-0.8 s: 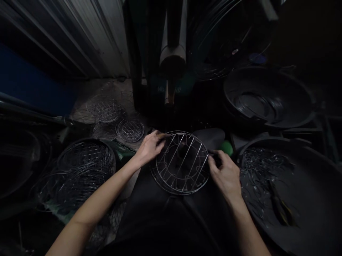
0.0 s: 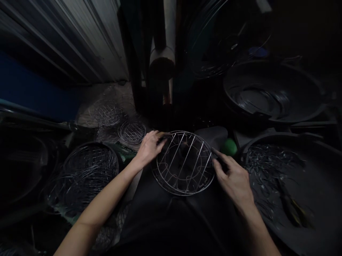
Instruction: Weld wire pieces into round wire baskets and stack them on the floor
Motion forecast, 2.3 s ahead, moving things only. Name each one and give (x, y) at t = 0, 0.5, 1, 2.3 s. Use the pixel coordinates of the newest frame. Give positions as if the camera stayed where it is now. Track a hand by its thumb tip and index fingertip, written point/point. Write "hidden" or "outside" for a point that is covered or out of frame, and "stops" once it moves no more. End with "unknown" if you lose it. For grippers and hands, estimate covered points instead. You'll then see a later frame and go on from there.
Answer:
left hand: (166, 140)/(169, 135) (162, 143)/(168, 137) (164, 145)/(164, 138) (166, 145)/(169, 126)

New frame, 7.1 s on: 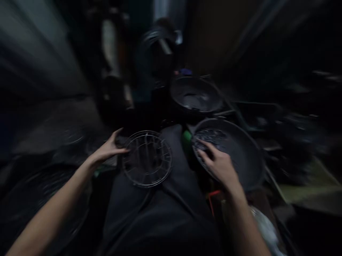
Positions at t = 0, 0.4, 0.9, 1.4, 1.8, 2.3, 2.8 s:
round wire basket frame: (147, 159) (140, 146) (150, 150) (151, 150) (152, 150) (154, 153) (152, 156)
round wire grid with parallel bars: (148, 159) (141, 151) (150, 154) (151, 155) (152, 155) (155, 159) (152, 163)
left hand: (128, 150)/(121, 129) (122, 149)/(106, 120) (130, 148)/(120, 124) (134, 151)/(130, 120) (134, 152)/(130, 132) (133, 159)/(124, 130) (130, 164)/(127, 144)
right hand: (197, 149)/(196, 139) (177, 152)/(179, 143) (171, 151)/(178, 132) unknown

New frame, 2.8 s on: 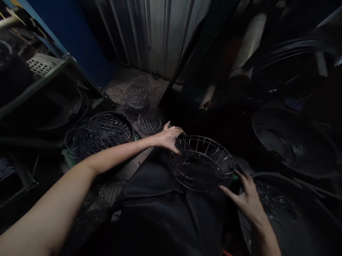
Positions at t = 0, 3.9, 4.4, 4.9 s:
round wire basket frame: (202, 163) (206, 138) (194, 141) (167, 138)
round wire grid with parallel bars: (198, 169) (211, 135) (193, 142) (166, 140)
left hand: (181, 155)/(186, 136) (205, 109)/(202, 91) (174, 123)/(173, 102) (151, 129)/(145, 112)
right hand: (222, 184)/(231, 169) (245, 137)/(269, 135) (223, 137)/(261, 127) (188, 133)/(204, 120)

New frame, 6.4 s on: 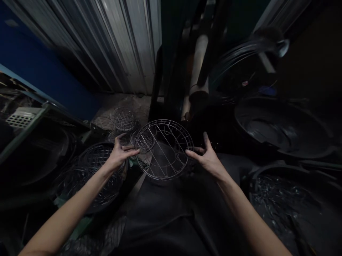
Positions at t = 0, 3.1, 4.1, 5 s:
round wire basket frame: (163, 149) (173, 134) stops
round wire grid with parallel bars: (162, 151) (171, 136) stops
left hand: (139, 151)/(126, 134) (151, 140)/(140, 127) stops
right hand: (186, 149)/(207, 135) (192, 134)/(194, 122) (191, 134)/(194, 119) (190, 132)/(193, 118)

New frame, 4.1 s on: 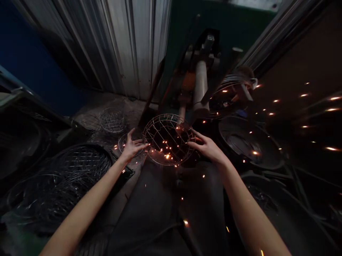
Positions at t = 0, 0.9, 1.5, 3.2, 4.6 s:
round wire basket frame: (168, 140) (168, 141) (167, 142) (169, 140) (167, 132)
round wire grid with parallel bars: (167, 142) (167, 143) (167, 145) (167, 141) (164, 135)
left hand: (148, 145)/(135, 130) (148, 146)/(136, 132) (148, 149)/(134, 135) (147, 140)/(133, 124) (146, 130)/(137, 111)

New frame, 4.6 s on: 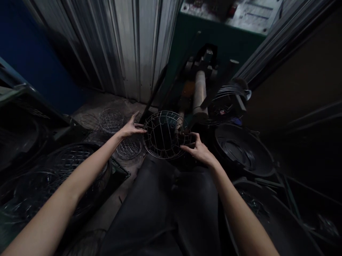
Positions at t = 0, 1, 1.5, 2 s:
round wire grid with parallel bars: (163, 138) (166, 142) stops
left hand: (146, 132)/(139, 113) (146, 142)/(137, 119) (147, 144)/(135, 122) (149, 145)/(136, 120)

